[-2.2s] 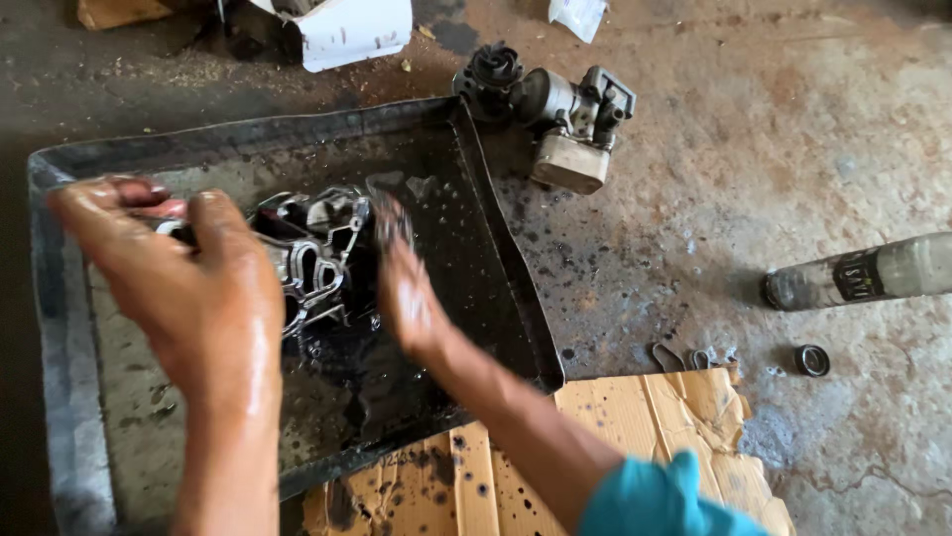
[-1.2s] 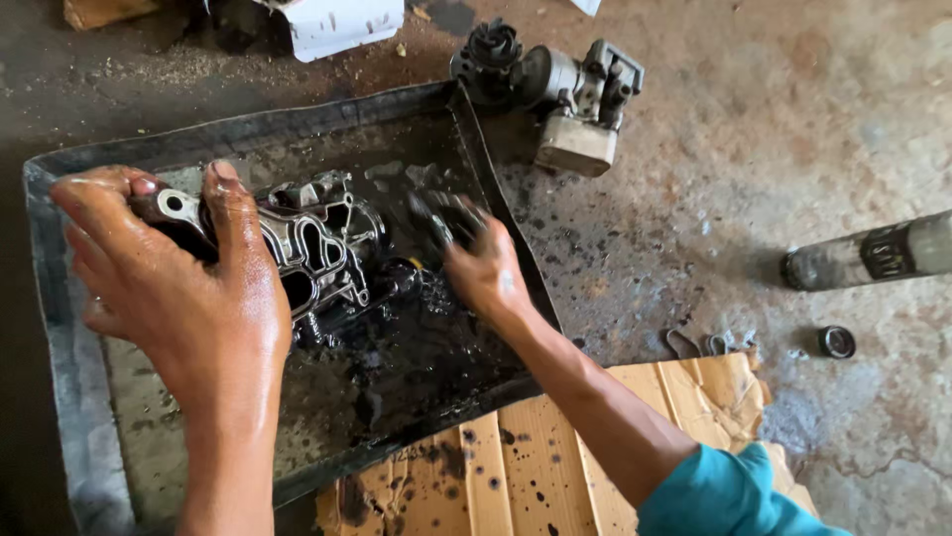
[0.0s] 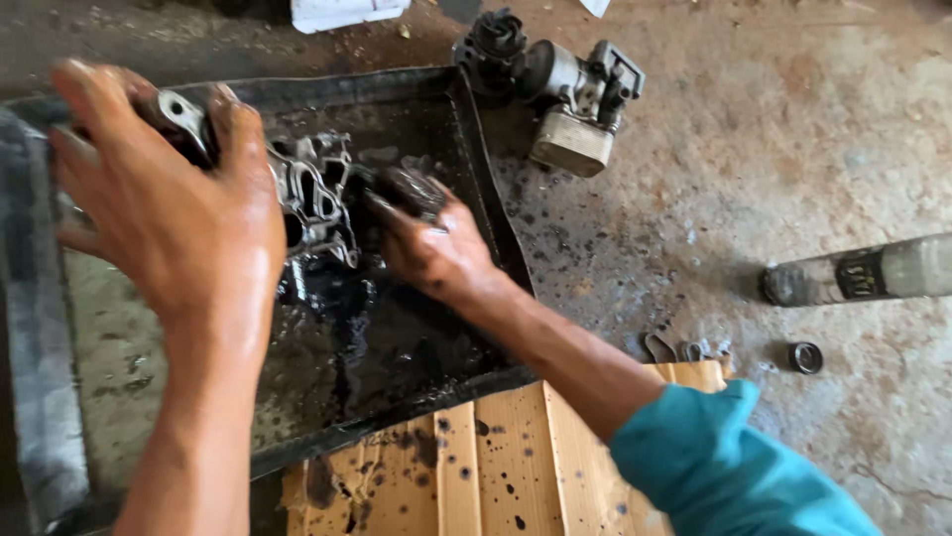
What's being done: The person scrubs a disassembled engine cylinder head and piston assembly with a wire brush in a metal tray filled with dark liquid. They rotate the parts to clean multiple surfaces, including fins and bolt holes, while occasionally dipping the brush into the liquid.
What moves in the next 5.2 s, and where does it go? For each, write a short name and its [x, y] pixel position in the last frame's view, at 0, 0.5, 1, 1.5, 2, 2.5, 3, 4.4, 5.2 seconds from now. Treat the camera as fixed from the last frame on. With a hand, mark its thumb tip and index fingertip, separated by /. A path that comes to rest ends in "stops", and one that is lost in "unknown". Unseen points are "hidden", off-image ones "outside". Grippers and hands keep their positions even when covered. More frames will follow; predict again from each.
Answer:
oily metal engine housing with finned cooler: [290, 201] [287, 208] [289, 197] [315, 193] [315, 182] [321, 168] [391, 183] [340, 138] [352, 106]
small dark oil-soaked scrubber: [396, 197] [455, 266] [393, 229] [474, 267] [353, 220] [399, 220] [455, 271] [268, 27] [482, 228]
left hand: [242, 124]/[122, 90] [226, 120]/[139, 107] [233, 122]/[128, 102] [295, 94]/[172, 85] [279, 88]/[187, 88] [348, 93]/[234, 71] [397, 141]/[312, 96] [372, 145]/[255, 57] [381, 168]/outside
right hand: [396, 236]/[365, 200] [442, 262]/[434, 234] [392, 257]/[392, 216] [467, 289]/[448, 257] [378, 286]/[357, 215] [429, 253]/[408, 217] [437, 292]/[451, 235] [310, 45]/[333, 61] [477, 239]/[476, 216]

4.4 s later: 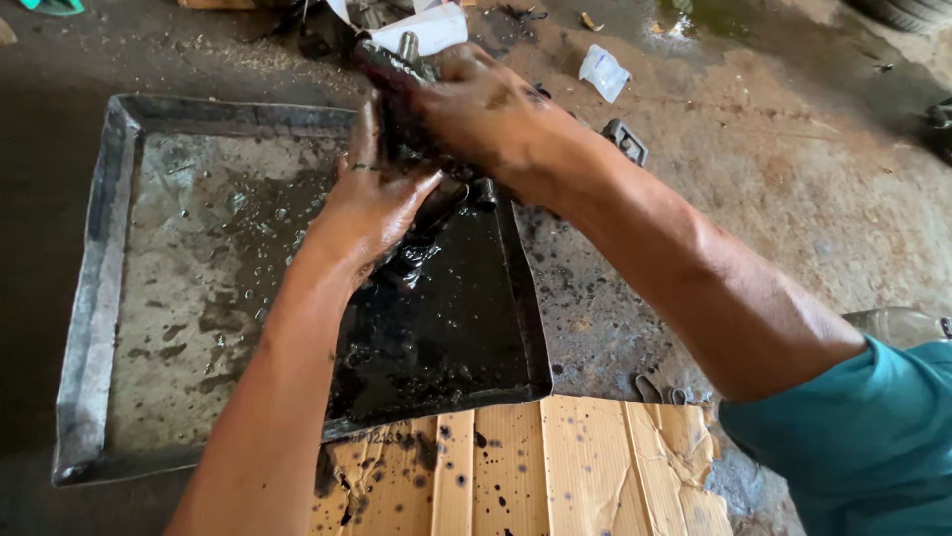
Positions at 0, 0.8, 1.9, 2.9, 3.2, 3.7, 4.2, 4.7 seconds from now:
oily metal engine housing with finned cooler: [419, 164] [440, 139] [430, 189] [420, 193] [419, 188] [441, 167] [443, 163] [440, 209]
small dark oil-soaked scrubber: [394, 77] [504, 265] hidden [484, 294] [511, 293] [457, 196] [458, 192] [511, 218]
left hand: [446, 170]/[369, 97] [451, 188]/[417, 52] [430, 123]/[400, 99] [384, 94]/[374, 69] [344, 107]/[341, 135] [428, 113]/[404, 69] [414, 112]/[389, 101] [432, 101]/[419, 93]
right hand: [424, 93]/[429, 107] [499, 274]/[500, 255] [453, 157]/[448, 111] [470, 302]/[473, 262] [514, 301]/[499, 273] [435, 244]/[449, 172] [449, 216]/[452, 170] [511, 231]/[513, 192]

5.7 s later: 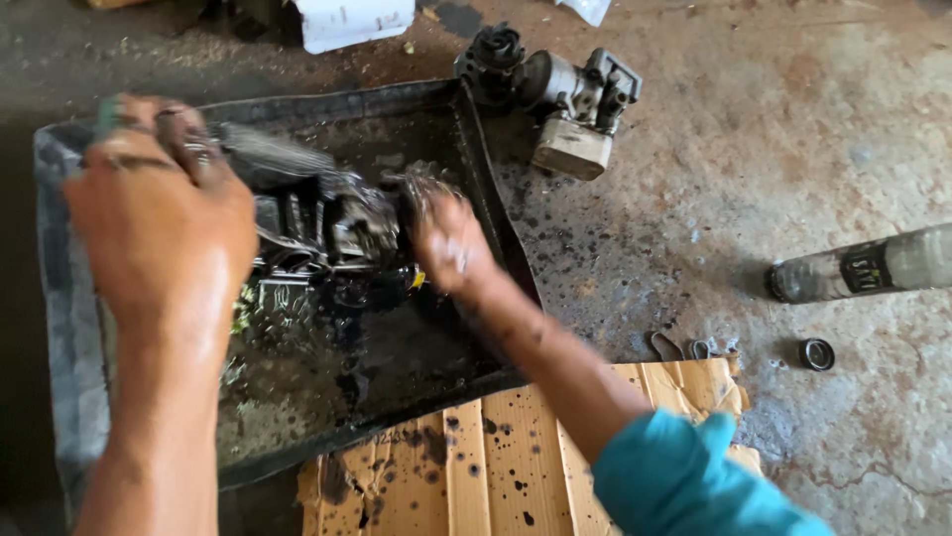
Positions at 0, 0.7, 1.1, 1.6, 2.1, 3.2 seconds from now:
oily metal engine housing with finned cooler: [297, 211] [311, 204] [318, 202] [324, 194] [327, 204] [313, 200]
small dark oil-soaked scrubber: [412, 205] [465, 284] [465, 277] [400, 251] [413, 272] [388, 258]
left hand: [181, 148]/[191, 159] [209, 123]/[199, 121] [267, 109]/[256, 79] [302, 131]/[248, 90] [312, 125]/[277, 115] [267, 130]/[255, 133]
right hand: [412, 218]/[399, 194] [466, 316]/[473, 271] [454, 302]/[441, 283] [409, 286]/[404, 259] [444, 280]/[433, 268] [406, 258]/[416, 238]

